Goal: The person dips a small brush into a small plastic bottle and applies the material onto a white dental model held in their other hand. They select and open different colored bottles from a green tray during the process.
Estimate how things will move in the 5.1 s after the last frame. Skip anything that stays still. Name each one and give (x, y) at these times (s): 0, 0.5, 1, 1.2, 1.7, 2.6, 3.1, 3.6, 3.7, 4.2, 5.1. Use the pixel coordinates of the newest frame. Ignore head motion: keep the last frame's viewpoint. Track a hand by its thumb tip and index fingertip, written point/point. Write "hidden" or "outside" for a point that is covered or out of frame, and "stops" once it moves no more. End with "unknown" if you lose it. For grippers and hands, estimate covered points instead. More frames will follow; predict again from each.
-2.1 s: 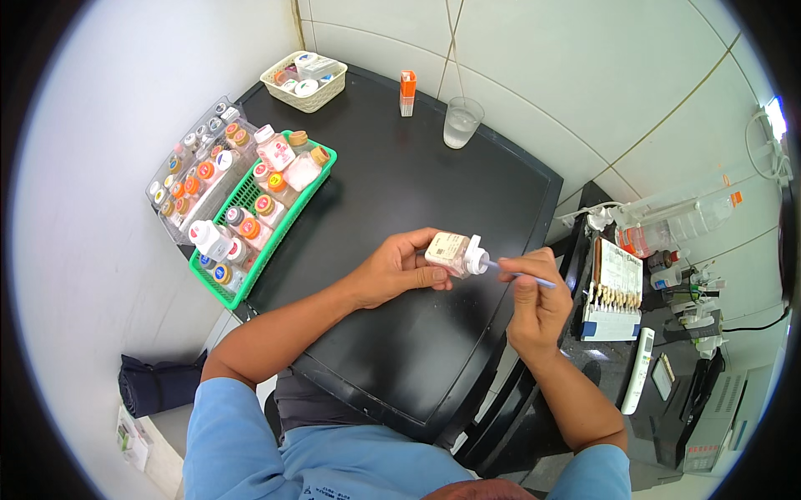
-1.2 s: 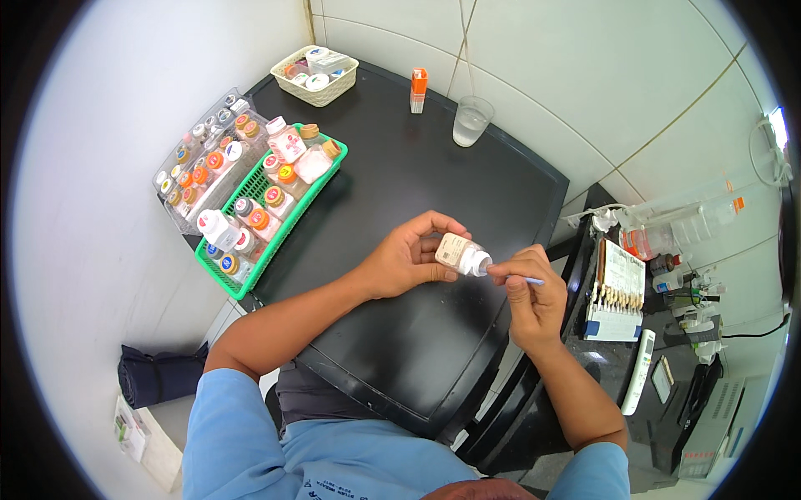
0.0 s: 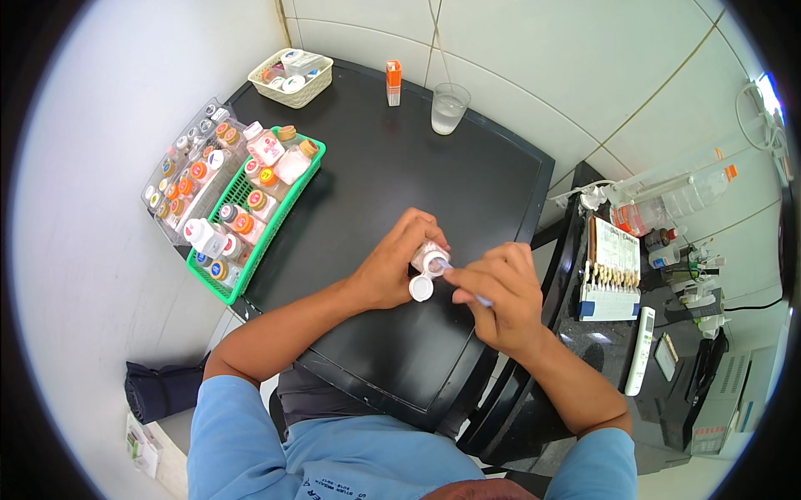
small flip-top bottle with beige label and teal cap sticker: (431, 259) (437, 265) (430, 268) (433, 269) (435, 264) (435, 263) (434, 263) (429, 253) (429, 249) (430, 253) (404, 211)
thin pale blue applicator stick: (467, 286) (465, 299) (461, 304) (461, 303) (474, 298) (472, 294) (468, 301) (477, 272) (482, 270) (469, 277) (508, 225)
left hand: (444, 280)/(443, 244) (438, 283)/(457, 238) (445, 284)/(439, 252) (446, 290)/(444, 253) (442, 286)/(449, 249) (442, 285)/(454, 246) (445, 283)/(446, 247) (442, 274)/(445, 235) (441, 271)/(447, 231) (441, 272)/(452, 236) (416, 215)/(418, 179)
right hand: (449, 293)/(450, 277) (444, 305)/(450, 286) (441, 309)/(445, 288) (442, 303)/(446, 284) (449, 298)/(452, 282) (449, 290)/(451, 276) (447, 294)/(450, 279) (453, 291)/(470, 263) (458, 292)/(476, 259) (451, 295)/(464, 265) (549, 208)/(522, 213)

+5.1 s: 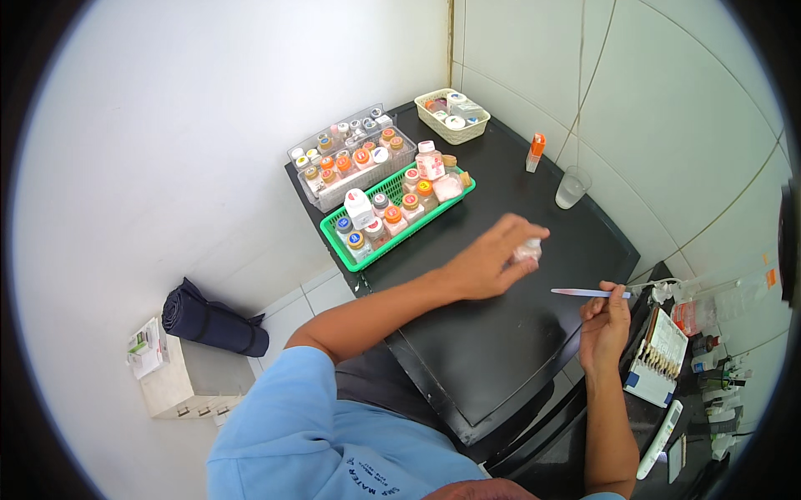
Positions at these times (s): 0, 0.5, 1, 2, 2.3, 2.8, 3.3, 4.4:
small flip-top bottle with beige label and teal cap sticker: (527, 251) (398, 176) (396, 188) stops
thin pale blue applicator stick: (591, 292) (576, 293) (572, 293) (566, 293) (565, 293) (567, 294) (574, 295) (570, 304)
small flip-top bottle with pink label and red cap sticker: (412, 180) (412, 180) (412, 180) (404, 173) (401, 166) (454, 141) (525, 253) (514, 270)
left hand: (530, 260)/(540, 232) (400, 183)/(397, 155) (397, 193)/(389, 168) (400, 178)/(399, 161) (393, 166)/(393, 149) (453, 126)/(463, 112) (533, 243)/(539, 241) (521, 261)/(530, 279)
right hand: (625, 287)/(604, 286) (606, 282)/(586, 284) (601, 281)/(581, 284) (596, 282)/(576, 284) (595, 282)/(575, 285) (598, 283)/(577, 286) (606, 286)/(585, 288) (602, 295)/(578, 297)

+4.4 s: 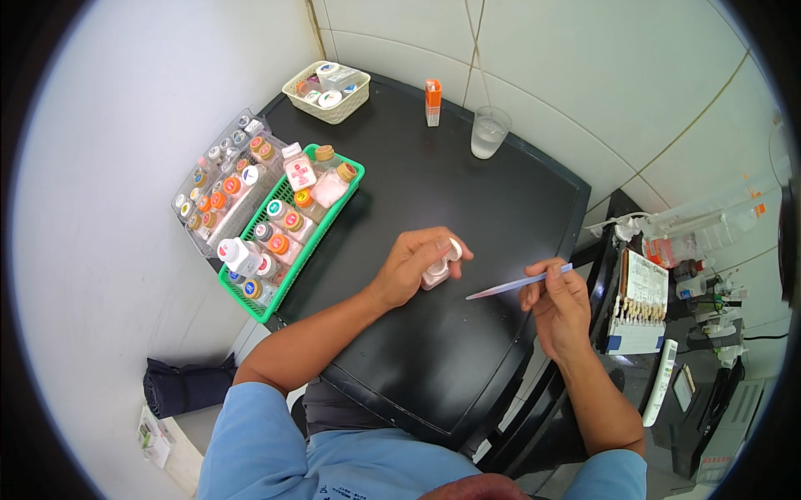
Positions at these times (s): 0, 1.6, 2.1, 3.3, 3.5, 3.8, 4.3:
thin pale blue applicator stick: (519, 282) (513, 311) (517, 301) (539, 291) (534, 288) (532, 293) (531, 294)
small flip-top bottle with pink label and red cap sticker: (437, 269) (478, 283) (475, 289) (483, 276) stops
left hand: (446, 246)/(464, 260) (467, 297)/(497, 256) (464, 306)/(497, 256) (475, 287)/(493, 257) (475, 285)/(491, 254) (475, 288)/(492, 257) (471, 275)/(493, 263)
right hand: (558, 263)/(528, 271) (495, 311)/(500, 298) (500, 305)/(503, 298) (526, 286)/(517, 282) (523, 287)/(518, 282) stops

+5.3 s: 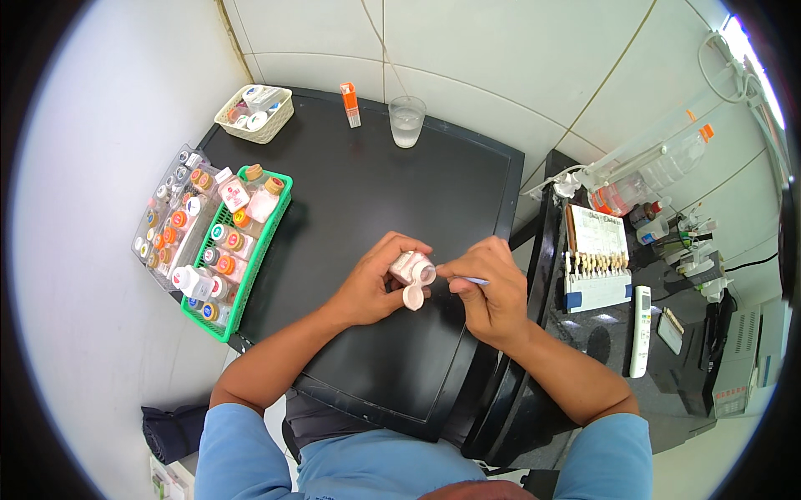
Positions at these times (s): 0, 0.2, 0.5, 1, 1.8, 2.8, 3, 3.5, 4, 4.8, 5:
thin pale blue applicator stick: (464, 279) (461, 282) (464, 277) (459, 276) (446, 289) (459, 281) (445, 292) (447, 288) (457, 282) (448, 281) (444, 286)
left hand: (428, 292)/(432, 246) (429, 289)/(433, 246) (429, 294)/(424, 249) (426, 286)/(424, 243) (428, 295)/(407, 257) (423, 285)/(408, 250) (424, 291)/(421, 250) (428, 295)/(423, 255) (435, 302)/(419, 257) (425, 294)/(425, 257) (431, 297)/(420, 260)
right hand: (442, 279)/(440, 270) (437, 282)/(436, 274) (440, 280)/(440, 272) (438, 282)/(439, 273) (430, 297)/(428, 285) (438, 292)/(441, 274) (429, 292)/(428, 280) (433, 291)/(429, 280) (436, 287)/(433, 278) (433, 287)/(431, 277) (431, 291)/(427, 280)

